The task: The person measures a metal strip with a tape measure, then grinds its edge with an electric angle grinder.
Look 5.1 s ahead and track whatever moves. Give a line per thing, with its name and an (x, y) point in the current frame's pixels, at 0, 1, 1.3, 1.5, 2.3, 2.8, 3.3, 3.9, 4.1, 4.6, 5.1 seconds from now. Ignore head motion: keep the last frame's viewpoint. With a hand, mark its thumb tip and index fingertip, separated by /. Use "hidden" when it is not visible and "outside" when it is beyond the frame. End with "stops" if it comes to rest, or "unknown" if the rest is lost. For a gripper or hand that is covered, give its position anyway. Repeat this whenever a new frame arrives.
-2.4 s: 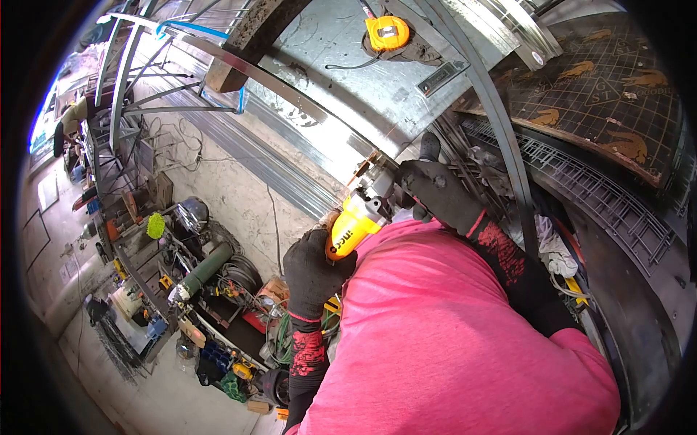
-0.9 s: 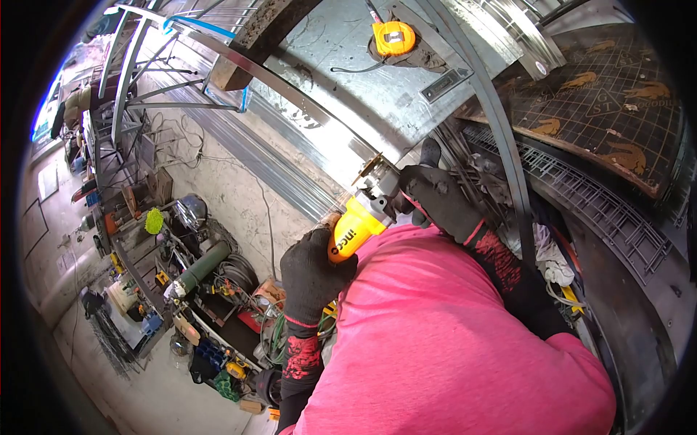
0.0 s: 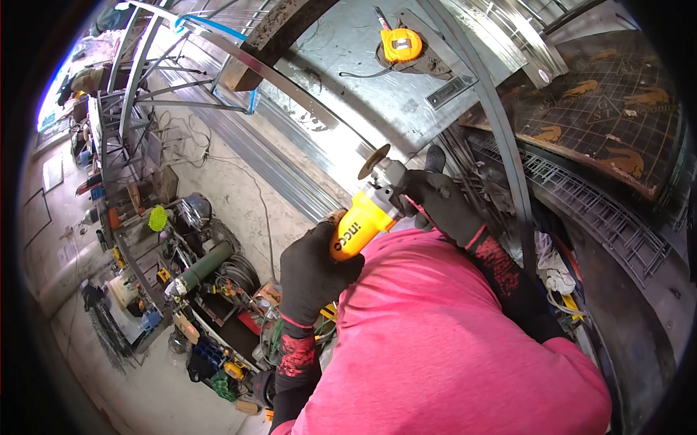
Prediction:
short metal tube: hidden (430, 223) (433, 232) (438, 243) (399, 260) (397, 289) (424, 248) (428, 251) (431, 251) (327, 141) (398, 52)
left hand: (354, 256)/(339, 214) (307, 257)/(295, 242) (311, 261)/(300, 240) (315, 261)/(304, 237) (284, 271)/(275, 252) (252, 273)/(244, 265) (245, 274)/(238, 266) (248, 268)/(242, 261) (249, 269)/(242, 264) (249, 276)/(247, 272) (247, 277)/(245, 273)
right hand: (408, 186)/(398, 188) (440, 231)/(434, 219) (444, 232)/(442, 233) (450, 229)/(442, 235) (445, 240)/(462, 238) (435, 239)/(458, 238) (448, 233)/(442, 237) (446, 255)/(455, 246) (441, 247)/(448, 240) (367, 153)/(379, 144) (426, 80)/(443, 67)

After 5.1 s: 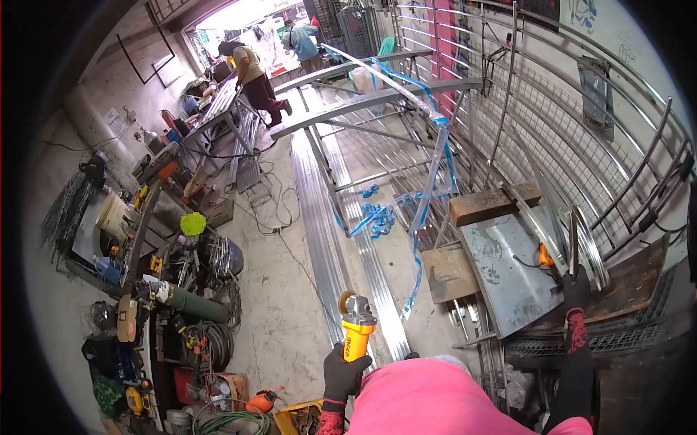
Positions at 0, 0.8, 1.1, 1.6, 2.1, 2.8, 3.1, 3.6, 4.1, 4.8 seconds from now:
short metal tube: (574, 256) (612, 316) (550, 330) (505, 300) (524, 309) (515, 303) (517, 306) (517, 306) (512, 298) (514, 295)
left hand: (368, 358)/(355, 354) (369, 354)/(362, 348) (374, 350)/(368, 344) (391, 362)/(383, 354) (394, 372)/(388, 362) (448, 389)/(443, 374) (467, 390)/(462, 377) (493, 392)/(501, 370) (520, 339)/(527, 336) (529, 335)/(531, 330)
right hand: (568, 275)/(575, 271) (605, 311)/(604, 308) (562, 330)/(553, 325) (517, 299)/(496, 295) (528, 337)/(531, 334) (532, 332)/(523, 335) (539, 350)/(515, 347) (514, 374)/(507, 364) (507, 381)/(499, 373) (513, 373)/(503, 365)

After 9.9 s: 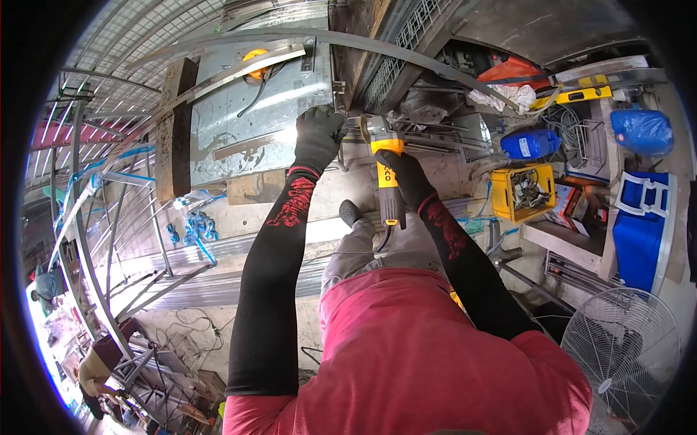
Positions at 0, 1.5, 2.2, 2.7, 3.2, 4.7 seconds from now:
left hand: (343, 130)/(344, 114) (346, 120)/(342, 114) (348, 122)/(343, 115) (335, 118)/(330, 112) (336, 118)/(331, 112) (338, 126)/(332, 117)
right hand: (382, 153)/(376, 157) (378, 154)/(372, 154) (393, 175)/(386, 172) (390, 169)/(375, 170) (383, 162)/(369, 165) (384, 168)/(373, 171)

